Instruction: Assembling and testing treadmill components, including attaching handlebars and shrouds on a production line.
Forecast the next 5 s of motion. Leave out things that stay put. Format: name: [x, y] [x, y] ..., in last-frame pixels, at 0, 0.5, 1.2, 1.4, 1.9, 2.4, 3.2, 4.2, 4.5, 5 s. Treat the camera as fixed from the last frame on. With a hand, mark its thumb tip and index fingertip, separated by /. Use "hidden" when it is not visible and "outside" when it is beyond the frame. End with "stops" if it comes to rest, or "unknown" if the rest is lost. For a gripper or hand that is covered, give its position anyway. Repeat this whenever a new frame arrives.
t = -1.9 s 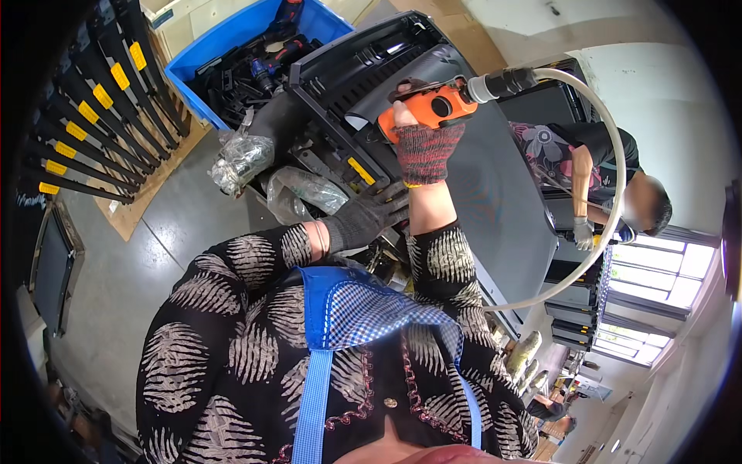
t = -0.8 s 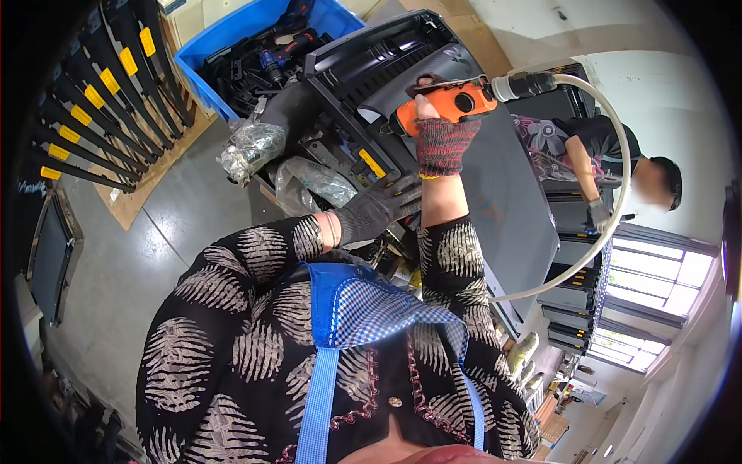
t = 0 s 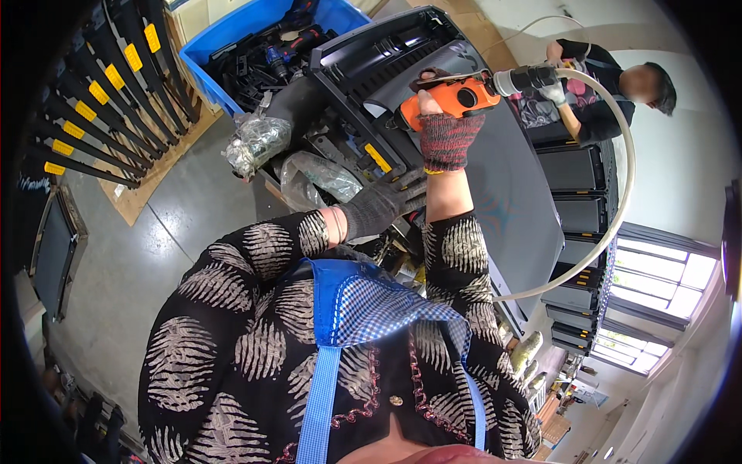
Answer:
orange pneumatic screwdriver: [452, 101] [451, 96] [511, 316] [463, 338] [422, 316] stops
steel roller: hidden hidden hidden hidden hidden hidden hidden [255, 435] [277, 446] outside
left hand: [407, 212]/[422, 197] [402, 215]/[426, 198] [398, 200]/[427, 183] [431, 209]/[457, 204] [435, 203]/[458, 204] [434, 180]/[458, 172] [404, 422]/[417, 419] outside outside [401, 389]/[413, 385]
right hand: [422, 90]/[439, 76] [419, 89]/[434, 71] [513, 316]/[522, 305] [467, 332]/[475, 332] [415, 310]/[417, 313] [325, 361]/[326, 359] [246, 446]/[241, 441] [238, 428]/[231, 425] [282, 434]/[283, 431] outside

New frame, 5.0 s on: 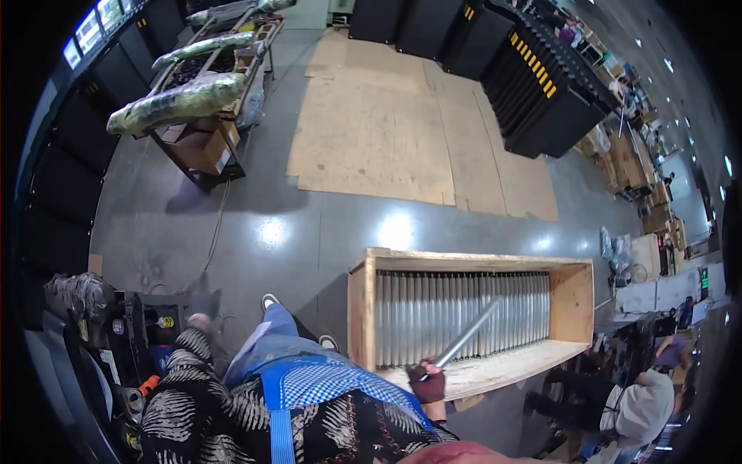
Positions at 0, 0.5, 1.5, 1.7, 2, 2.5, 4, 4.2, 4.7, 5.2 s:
steel roller: [464, 336] [456, 166] [120, 71] [85, 115] [44, 219] [48, 290] hidden hidden hidden hidden
black treadmill belt: [104, 431] [104, 431] [104, 431] [91, 396] [82, 394] [76, 386] stops
left hand: [219, 296]/[209, 278] [109, 274]/[95, 273] [90, 360]/[90, 374] [85, 361]/[84, 371] [70, 353]/[72, 358] [69, 348]/[72, 353] [77, 341]/[80, 348] [76, 337]/[79, 344] [86, 333]/[89, 340] [136, 344]/[141, 349]
right hand: [421, 367]/[424, 358] [348, 180]/[370, 162] [109, 138]/[112, 130] [91, 166]/[93, 158] [66, 202]/[65, 195] [42, 250]/[39, 253] [50, 323]/[51, 326] [49, 320]/[49, 324] [49, 310]/[49, 315] [55, 298]/[57, 300]

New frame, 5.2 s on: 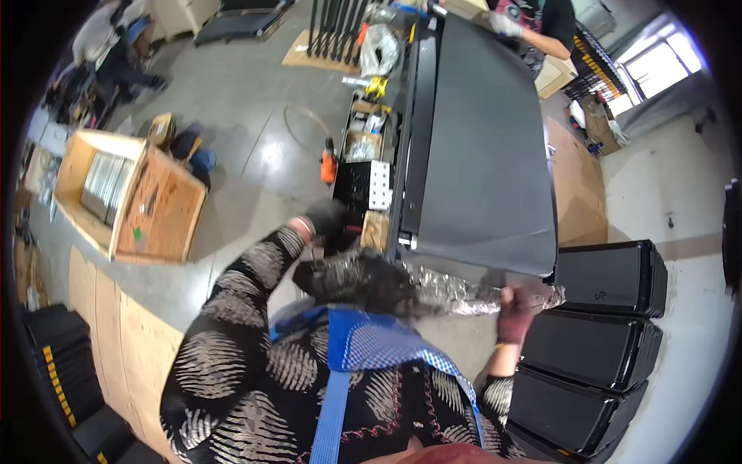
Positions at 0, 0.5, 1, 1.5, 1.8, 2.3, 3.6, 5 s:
long black bolt: hidden hidden hidden hidden hidden hidden [264, 244] [270, 214]
long black bolt: hidden hidden hidden hidden hidden hidden [268, 249] [278, 214]
left hand: [345, 223]/[344, 218] [363, 219]/[361, 219] [355, 219]/[352, 217] [363, 189]/[368, 186] [345, 218]/[358, 214] [290, 292]/[305, 289] [268, 252]/[272, 247] [271, 225]/[279, 214]
right hand: [507, 290]/[507, 287] [421, 305]/[419, 312] [420, 306]/[418, 311] [419, 300]/[419, 306] [401, 288]/[407, 281] [305, 290]/[305, 289] [373, 150]/[376, 152] [305, 151]/[306, 151]

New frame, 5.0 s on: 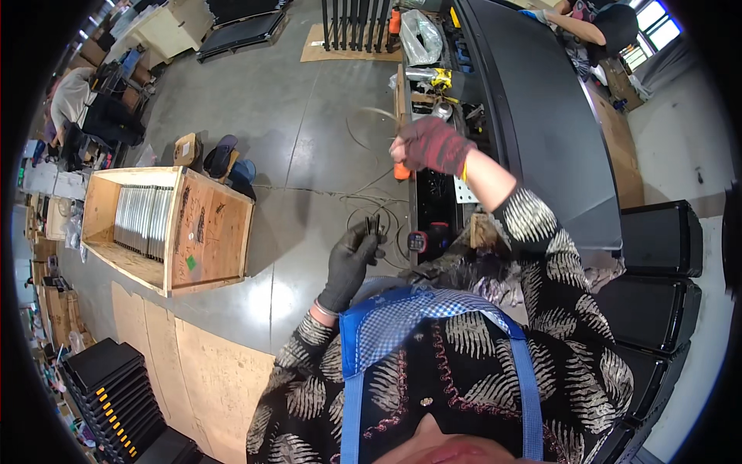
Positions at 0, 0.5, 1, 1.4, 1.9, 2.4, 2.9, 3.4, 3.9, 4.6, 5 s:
blue cordless drill: [427, 240] hidden hidden hidden hidden hidden hidden hidden hidden [413, 220] [436, 183]
long black bolt: [368, 225] [409, 248] [405, 251] [401, 254] [411, 257] [421, 259] hidden hidden hidden hidden hidden
long black bolt: [377, 224] [399, 248] [409, 259] hidden hidden hidden hidden hidden hidden hidden hidden
left hand: [374, 238]/[375, 223] [403, 261]/[402, 232] [406, 270]/[407, 234] [405, 271]/[403, 229] [412, 271]/[406, 226] [417, 274]/[407, 220] [421, 276]/[412, 219] [402, 283]/[418, 283] [393, 279]/[405, 239] [352, 286]/[364, 277] [390, 284]/[396, 282]
right hand: [398, 155]/[397, 154] [423, 243]/[425, 236] [425, 264]/[419, 254] [420, 265]/[427, 254] [426, 268]/[424, 267] [438, 253]/[429, 244] [440, 251]/[425, 244] [425, 276]/[426, 271] [407, 281]/[396, 278] [403, 228]/[410, 225] [442, 213]/[450, 186]

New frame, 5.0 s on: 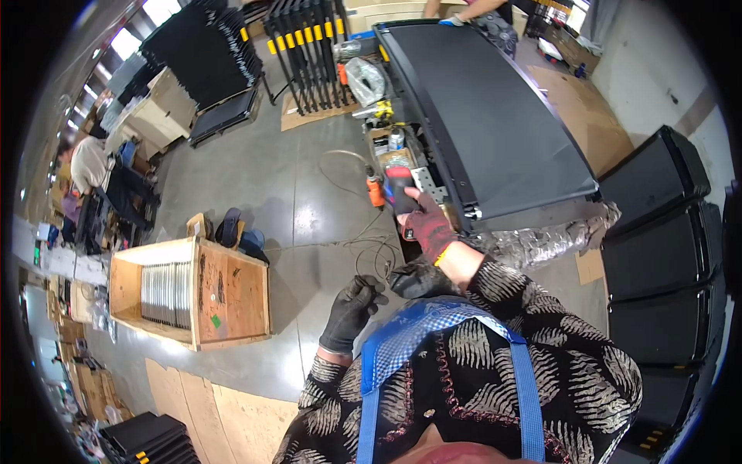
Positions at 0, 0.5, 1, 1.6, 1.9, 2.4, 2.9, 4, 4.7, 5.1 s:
blue cordless drill: [401, 197] [574, 231] [577, 270] [591, 276] [594, 276] [583, 270] [582, 258] [595, 252] [595, 247] [588, 248]
long black bolt: hidden hidden [560, 209] [589, 210] [589, 207] [590, 202] [591, 198] [591, 198] [591, 198] hidden
left hand: [367, 283]/[375, 283] [494, 212]/[504, 219] [554, 197]/[565, 203] [591, 209]/[594, 216] [600, 220]/[599, 225] [598, 214]/[594, 222] [577, 195]/[585, 179] [569, 199]/[584, 183] [571, 198]/[585, 173] [574, 202]/[585, 175]
right hand: [403, 216]/[406, 193] [554, 260]/[551, 227] [566, 287]/[570, 274] [587, 281]/[592, 262] [589, 280]/[596, 263] [576, 276]/[587, 261] [572, 269]/[579, 256] [588, 263]/[594, 252] [588, 260]/[593, 248] [581, 261]/[584, 249]

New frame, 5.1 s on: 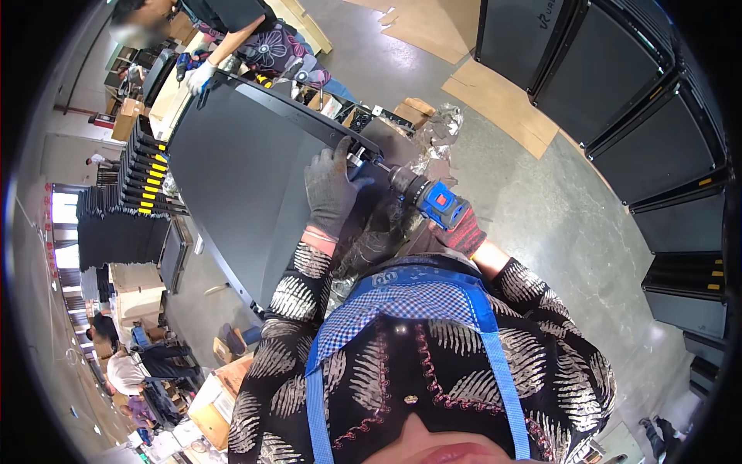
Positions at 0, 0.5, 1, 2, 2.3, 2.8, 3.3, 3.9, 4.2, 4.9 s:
blue cordless drill: [432, 198] [428, 267] [375, 337] [343, 345] [333, 349] [347, 344] [347, 341] [338, 341] [351, 330] [442, 197]
long black bolt: hidden [342, 238] [293, 299] [281, 316] [272, 312] hidden hidden hidden hidden hidden
left hand: [363, 178]/[345, 140] [324, 226]/[337, 220] [292, 294]/[300, 288] [279, 323]/[293, 316] [263, 303]/[271, 289] [257, 295]/[282, 287] [261, 294]/[284, 286] [261, 298]/[288, 292] [272, 317]/[282, 286] [281, 297]/[264, 282]
right hand: [432, 221]/[425, 208] [424, 287]/[420, 267] [368, 345]/[365, 329] [344, 358]/[335, 343] [336, 364]/[330, 346] [343, 351]/[336, 343] [337, 343]/[335, 330] [332, 343]/[330, 323] [353, 330]/[346, 315] [433, 221]/[431, 198]

